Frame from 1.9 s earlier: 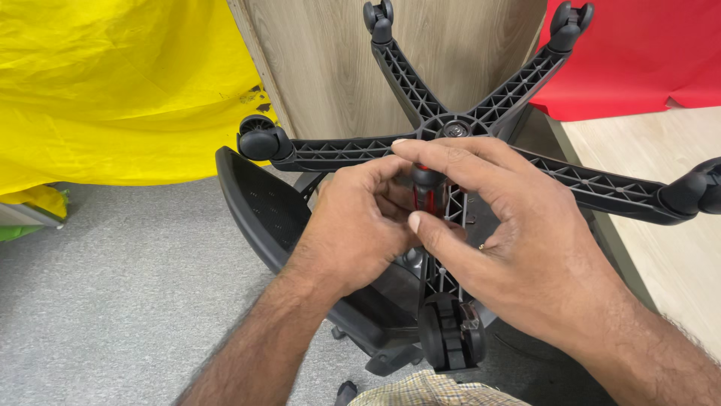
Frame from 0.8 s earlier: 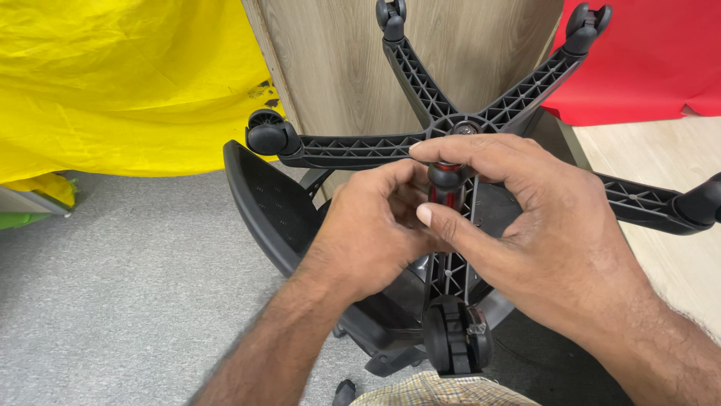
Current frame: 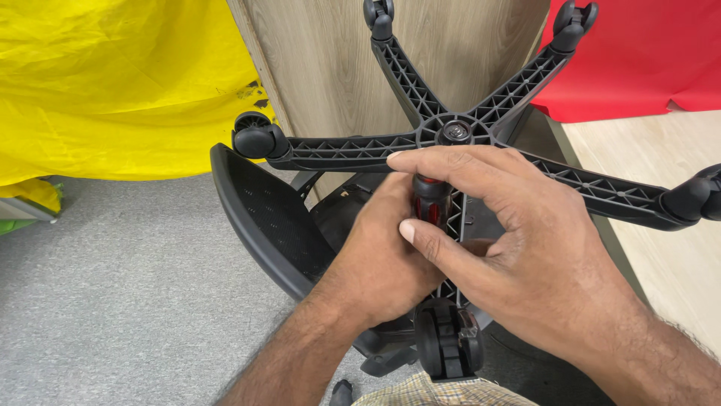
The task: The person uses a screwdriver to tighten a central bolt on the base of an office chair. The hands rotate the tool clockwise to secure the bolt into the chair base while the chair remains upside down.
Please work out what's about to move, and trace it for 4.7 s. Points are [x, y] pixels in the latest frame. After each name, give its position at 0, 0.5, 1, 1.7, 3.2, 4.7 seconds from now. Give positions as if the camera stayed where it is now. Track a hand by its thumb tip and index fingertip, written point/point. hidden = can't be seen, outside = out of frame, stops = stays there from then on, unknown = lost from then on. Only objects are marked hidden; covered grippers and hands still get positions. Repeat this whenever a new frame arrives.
red and black screwdriver: [430, 200] [432, 201] [447, 194] [455, 185] [453, 200] [454, 200]
left hand: [459, 246]/[446, 176] [439, 239]/[448, 208] [457, 249]/[462, 204] [464, 241]/[471, 189] [425, 257]/[460, 194] [449, 245]/[458, 203]
right hand: [413, 233]/[405, 167] [436, 233]/[409, 159] [448, 226]/[422, 154] [443, 208]/[430, 145] [451, 219]/[420, 160] [470, 213]/[414, 154]

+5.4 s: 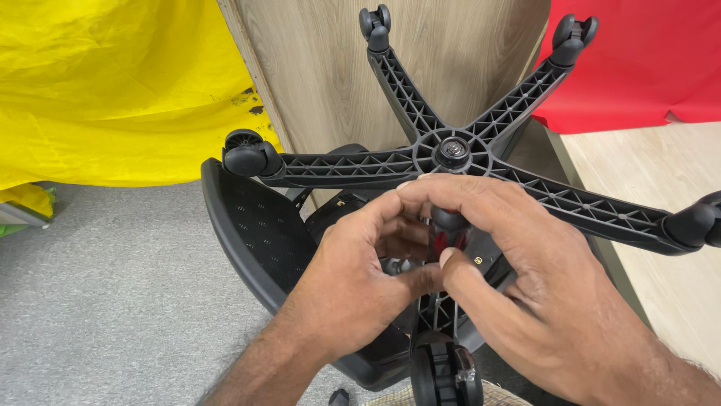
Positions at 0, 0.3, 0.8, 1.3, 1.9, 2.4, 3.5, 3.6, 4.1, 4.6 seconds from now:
red and black screwdriver: [447, 233] [457, 230] [461, 249] [458, 251] [459, 257] [461, 250] [469, 225] [471, 225] [488, 209] [487, 203]
left hand: [454, 272]/[450, 214] [469, 268]/[470, 218] [449, 295]/[437, 249] [466, 291]/[453, 217] [469, 300]/[454, 240] [457, 294]/[458, 250] [449, 265]/[466, 228] [453, 257]/[458, 230] [491, 255]/[491, 227] [496, 249]/[491, 225]
right hand: [456, 263]/[421, 196] [440, 259]/[430, 191] [444, 282]/[438, 209] [461, 279]/[434, 197] [482, 283]/[430, 210] [466, 269]/[427, 198] [472, 251]/[451, 163] [481, 250]/[449, 171] [475, 237]/[474, 149] [484, 227]/[474, 159]

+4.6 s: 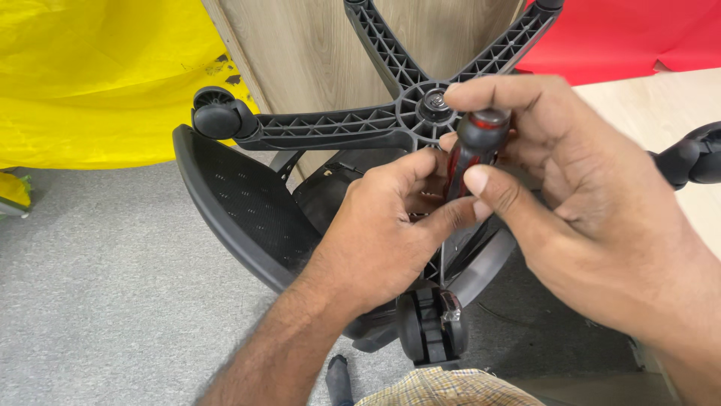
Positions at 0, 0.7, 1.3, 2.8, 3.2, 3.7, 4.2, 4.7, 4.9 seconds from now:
red and black screwdriver: [473, 153] [476, 170] [452, 177] [456, 169] [473, 177] [501, 166] [469, 177] [468, 179] [480, 169]
left hand: [484, 203]/[479, 179] [472, 208]/[471, 173] [459, 222]/[449, 186] [472, 212]/[456, 172] [461, 216]/[460, 163] [477, 236]/[500, 170] [469, 206]/[477, 177] [459, 202]/[451, 180] [480, 233]/[484, 184]
right hand: [470, 178]/[457, 103] [462, 202]/[456, 114] [449, 198]/[434, 117] [444, 199]/[427, 122] [453, 199]/[438, 116] [471, 160]/[454, 99] [451, 196]/[415, 104] [440, 183]/[400, 134] [470, 193]/[412, 116]

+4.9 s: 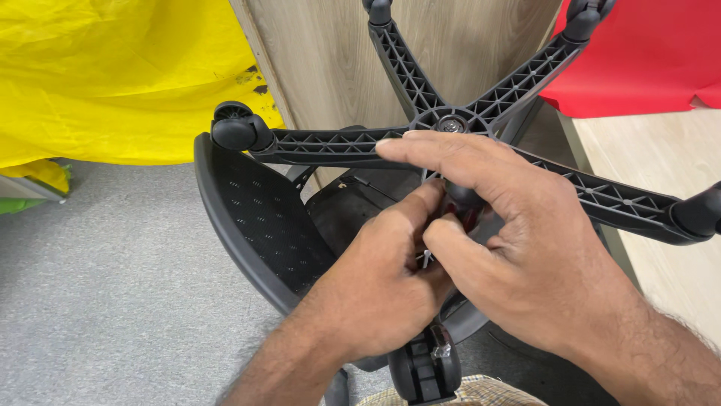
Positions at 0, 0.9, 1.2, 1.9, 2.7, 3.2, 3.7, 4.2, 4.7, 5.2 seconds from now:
red and black screwdriver: [462, 203] [445, 227] [464, 214] [462, 198] [455, 204] [467, 202] [463, 210] [474, 203] [461, 190] [469, 189]
left hand: [461, 264]/[471, 215] [430, 259]/[435, 218] [440, 259]/[461, 217] [448, 254]/[443, 199] [460, 257]/[441, 211] [455, 252]/[444, 214] [453, 250]/[460, 204] [475, 266]/[481, 216] [466, 229]/[451, 199] [476, 234]/[460, 191]
right hand: [448, 226]/[395, 149] [408, 236]/[402, 178] [465, 234]/[430, 167] [443, 220]/[416, 153] [427, 211]/[402, 157] [421, 201]/[412, 144] [411, 216]/[410, 154] [441, 217]/[419, 149] [438, 212]/[426, 155] [483, 211]/[441, 146]

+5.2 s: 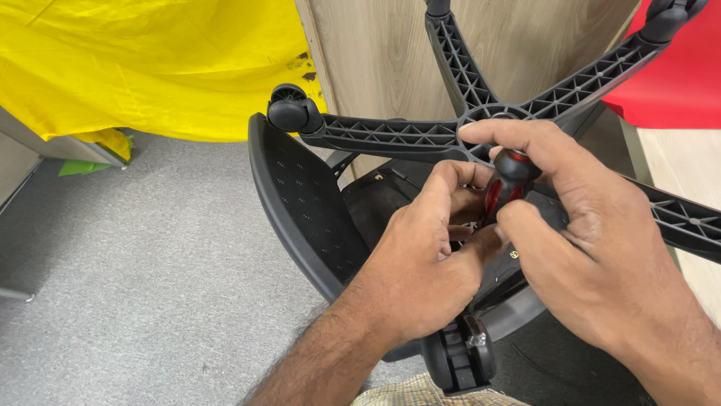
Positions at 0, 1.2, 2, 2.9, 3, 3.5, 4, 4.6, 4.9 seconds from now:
red and black screwdriver: [506, 186] [483, 196] [483, 206] [510, 207] [499, 201] [490, 201] [491, 187] [506, 177] [481, 181]
left hand: [510, 232]/[496, 187] [476, 252]/[506, 210] [475, 245]/[469, 208] [494, 255]/[517, 204] [482, 242]/[500, 189] [466, 254]/[479, 198] [461, 257]/[482, 190] [492, 229]/[486, 193] [489, 227]/[488, 174]
right hand: [519, 210]/[480, 139] [468, 219]/[457, 132] [441, 219]/[439, 143] [499, 226]/[472, 140] [478, 217]/[463, 146] [475, 222]/[451, 145] [473, 205]/[462, 115] [478, 199]/[487, 129] [477, 222]/[461, 127]

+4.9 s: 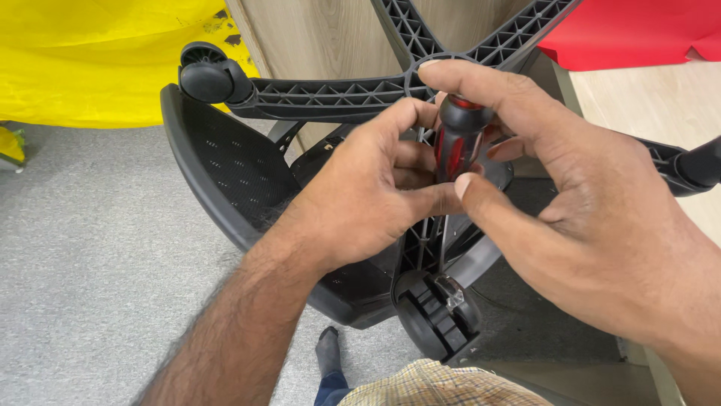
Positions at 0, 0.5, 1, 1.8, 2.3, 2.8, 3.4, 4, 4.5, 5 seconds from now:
red and black screwdriver: [460, 140] [454, 121] [446, 140] [445, 144] [447, 147] [450, 145] [450, 149] [443, 164] [455, 173] [461, 192]
left hand: [472, 190]/[464, 133] [471, 181]/[453, 134] [450, 193]/[445, 108] [436, 204]/[428, 171] [442, 204]/[456, 162] [455, 200]/[469, 164] [456, 208]/[478, 158] [446, 212]/[470, 167] [438, 210]/[443, 160] [445, 234]/[432, 193]
right hand: [461, 185]/[435, 78] [436, 160]/[427, 60] [452, 162]/[438, 77] [411, 170]/[420, 86] [431, 162]/[418, 89] [440, 171]/[423, 89] [443, 171]/[426, 91] [424, 182]/[414, 95] [415, 179]/[419, 123] [415, 207]/[415, 128]

